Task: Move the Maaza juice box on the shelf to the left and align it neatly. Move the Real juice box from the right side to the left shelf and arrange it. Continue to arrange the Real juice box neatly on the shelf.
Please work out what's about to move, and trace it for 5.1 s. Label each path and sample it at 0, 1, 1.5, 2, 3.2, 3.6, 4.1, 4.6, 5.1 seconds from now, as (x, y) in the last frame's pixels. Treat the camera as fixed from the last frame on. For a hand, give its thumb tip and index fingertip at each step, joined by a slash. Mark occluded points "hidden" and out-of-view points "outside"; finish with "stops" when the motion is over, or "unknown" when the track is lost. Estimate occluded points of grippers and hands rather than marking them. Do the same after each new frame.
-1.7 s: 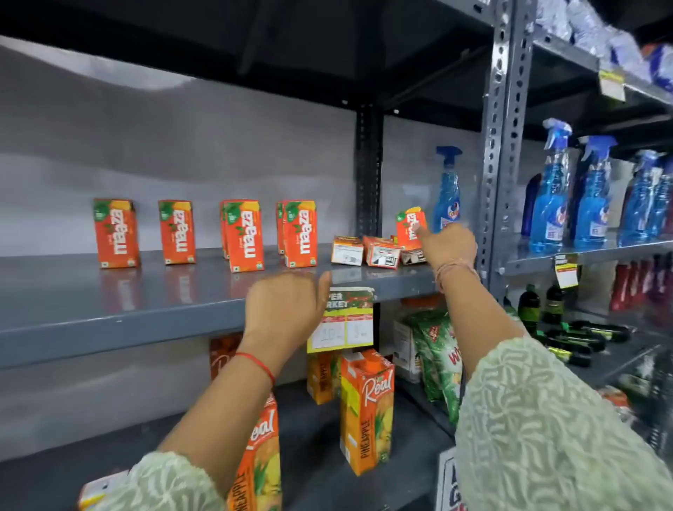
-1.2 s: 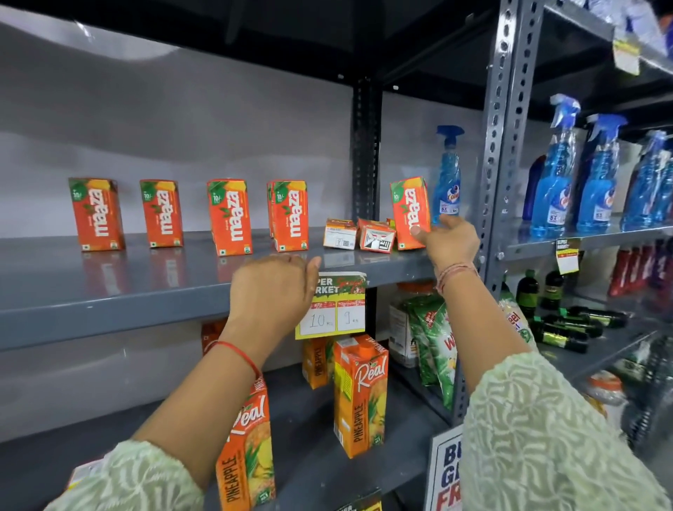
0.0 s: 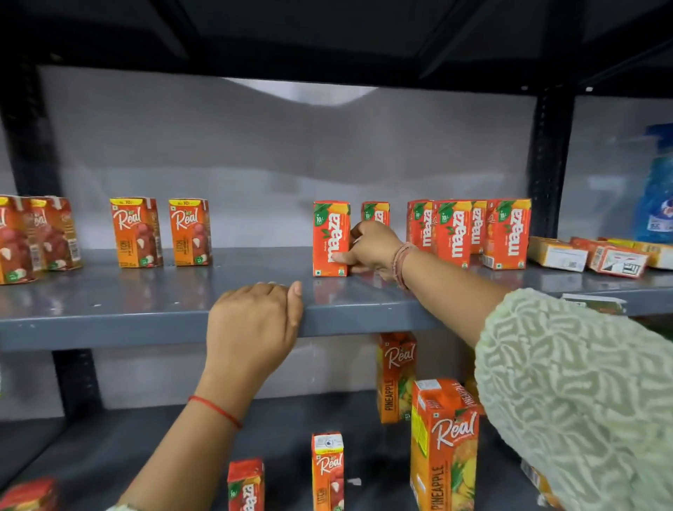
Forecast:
small Maaza juice box: (610, 258) (610, 258) (609, 258) (623, 237) (365, 237) stops
small Real litchi juice box: (647, 253) (647, 253) (647, 253) (647, 253) (647, 253) (647, 253) (647, 253) (654, 255) (639, 240)
left hand: (292, 284)/(275, 321) (380, 286)/(361, 319) (508, 279)/(481, 311) (503, 282)/(482, 313) (301, 286)/(284, 315) (302, 284)/(286, 312) (505, 290)/(477, 304) (562, 282)/(536, 303) (571, 281)/(533, 298)
right hand: (330, 260)/(339, 246) (439, 241)/(439, 223) (614, 229)/(653, 265) (615, 259)/(659, 253) (353, 263)/(368, 245) (359, 265)/(375, 245) (636, 210)/(622, 211) outside (645, 237)/(663, 240)

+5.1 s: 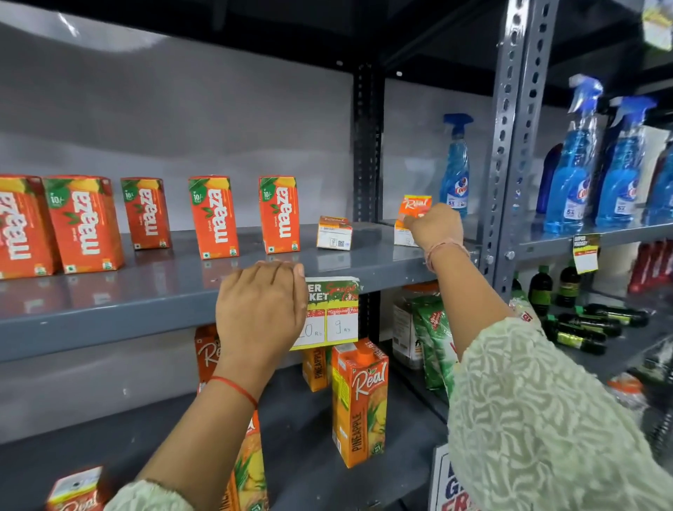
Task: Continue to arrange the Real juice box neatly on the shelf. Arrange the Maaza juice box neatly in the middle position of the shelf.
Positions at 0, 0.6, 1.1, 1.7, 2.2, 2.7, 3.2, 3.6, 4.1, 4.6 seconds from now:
small Real litchi juice box: (414, 216) (397, 209) (148, 200) outside outside outside stops
small Real litchi juice box: (334, 233) (334, 233) (334, 233) (334, 233) (334, 233) (334, 233) (334, 233) (328, 232) (324, 218) outside
left hand: (298, 263)/(284, 282) (251, 281)/(232, 293) outside unknown
right hand: (406, 214)/(422, 216) (370, 233)/(393, 214) outside/(1, 225) outside outside outside (224, 197)/(232, 196) (324, 216)/(355, 231) (321, 240)/(350, 221) (18, 260)/(39, 233)

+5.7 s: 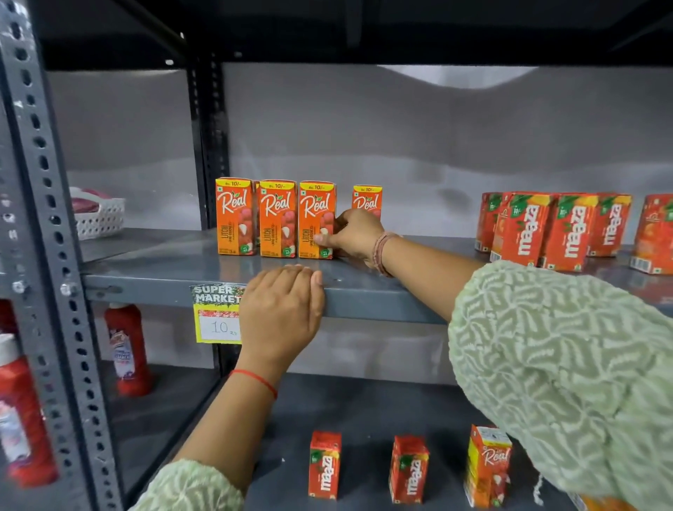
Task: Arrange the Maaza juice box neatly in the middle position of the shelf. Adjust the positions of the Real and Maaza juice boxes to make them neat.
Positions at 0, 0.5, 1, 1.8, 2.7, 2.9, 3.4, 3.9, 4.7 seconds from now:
small Real litchi juice box: (278, 218) (278, 218) (278, 218) (278, 219) (301, 220) stops
small Real litchi juice box: (317, 220) (316, 220) (323, 226) (339, 221) (364, 222) stops
left hand: (316, 266)/(306, 279) (314, 274)/(306, 285) (291, 242)/(286, 241) (277, 236)/(256, 233) (302, 249)/(288, 240) (303, 249)/(290, 238) (300, 247)/(287, 239) (462, 240)/(446, 223) (519, 261)/(495, 240)
right hand: (308, 235)/(328, 231) (309, 242)/(330, 236) (349, 254)/(371, 228) (331, 251)/(339, 226) (358, 251)/(370, 239) (356, 253)/(369, 240) (361, 252)/(374, 241) (574, 245)/(590, 235) (582, 255)/(595, 247)

